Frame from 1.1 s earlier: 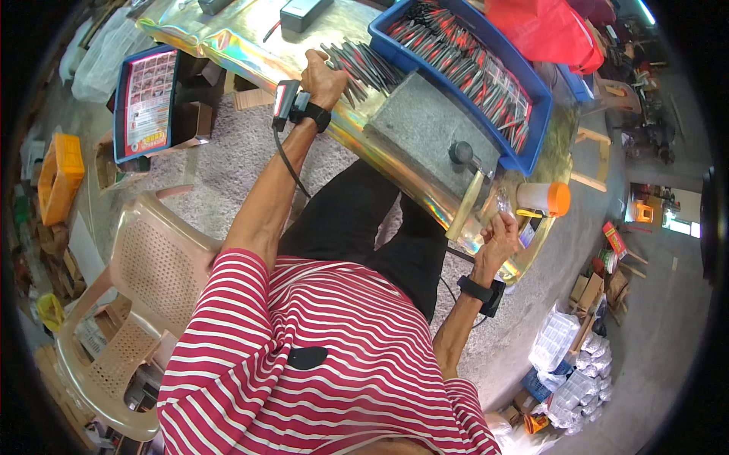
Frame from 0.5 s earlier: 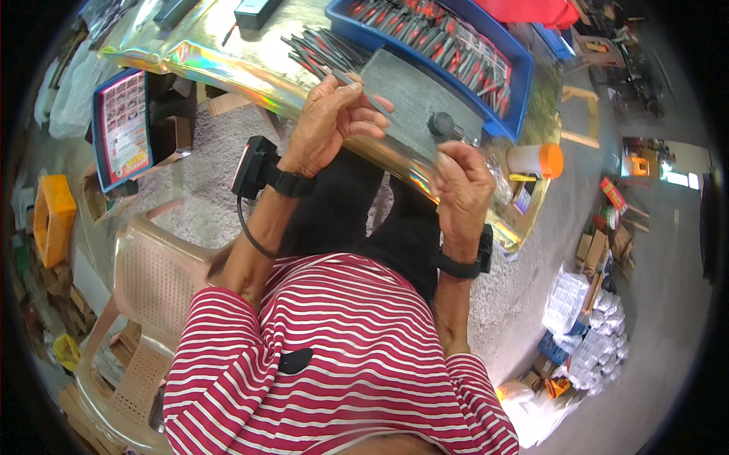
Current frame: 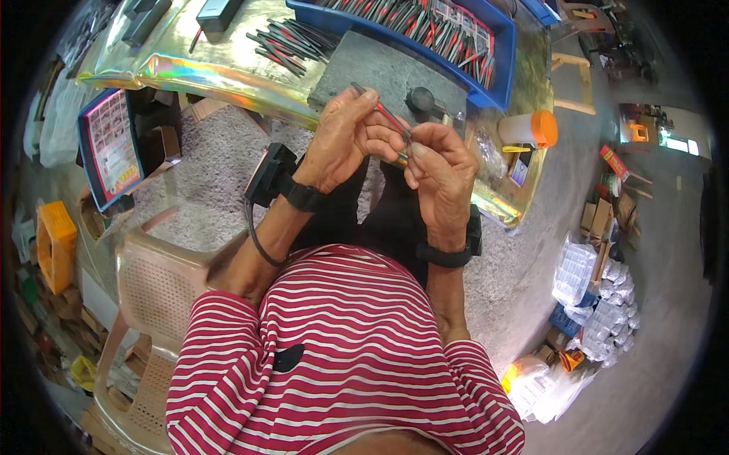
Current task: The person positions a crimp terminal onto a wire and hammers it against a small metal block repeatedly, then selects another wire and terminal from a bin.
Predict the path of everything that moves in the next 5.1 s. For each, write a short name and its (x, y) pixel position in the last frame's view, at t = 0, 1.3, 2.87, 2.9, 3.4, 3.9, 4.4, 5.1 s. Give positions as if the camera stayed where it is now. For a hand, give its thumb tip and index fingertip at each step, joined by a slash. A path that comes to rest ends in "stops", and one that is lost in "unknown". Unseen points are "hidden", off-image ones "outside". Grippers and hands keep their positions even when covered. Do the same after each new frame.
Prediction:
red and black pen-shaped rod: (383, 111) (382, 111) (412, 74) (413, 74) (418, 76) (428, 85) (438, 100) (443, 99)
wooden-handled hammer: (468, 133) (468, 133) (468, 133) (468, 133) (468, 133) (451, 141) (499, 125) (600, 136)
left hand: (370, 88)/(382, 99) (380, 91)/(367, 86) (422, 93)/(421, 91) (423, 92)/(422, 90) (424, 94)/(424, 92) (419, 97)/(427, 91) (428, 107)/(432, 100) (432, 109)/(437, 100)
right hand: (420, 145)/(416, 132) (412, 142)/(413, 133) (451, 137)/(453, 126) (456, 140)/(457, 129) (441, 161)/(434, 176) (438, 157)/(423, 162) (490, 154)/(477, 161) (573, 172)/(571, 164)

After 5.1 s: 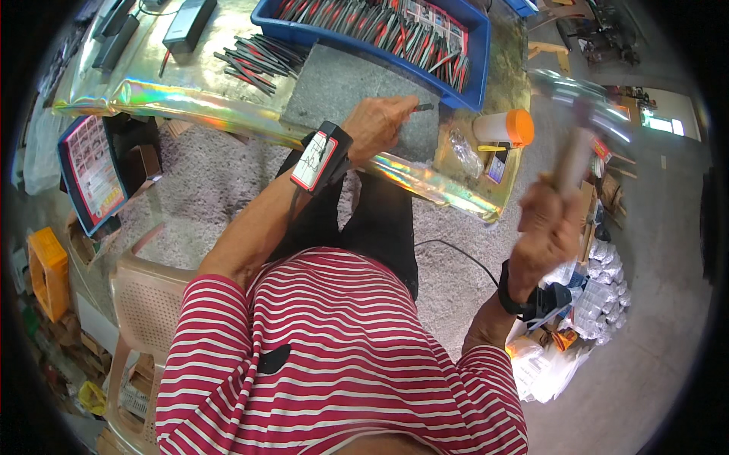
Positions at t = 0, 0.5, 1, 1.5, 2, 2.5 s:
red and black pen-shaped rod: (416, 108) (416, 109) (415, 108) (402, 71) (424, 41) hidden
wooden-handled hammer: (574, 157) (550, 156) (449, 150) (410, 151) (398, 159) (398, 159)
left hand: (405, 119)/(410, 110) (403, 118)/(408, 110) (406, 117)/(404, 110) (404, 90)/(407, 77) (432, 51)/(421, 47) (420, 54)/(407, 36)
right hand: (545, 188)/(544, 178) (517, 184)/(524, 179) (450, 165)/(438, 177) (411, 157)/(402, 178) (442, 156)/(437, 166) (451, 144)/(449, 144)

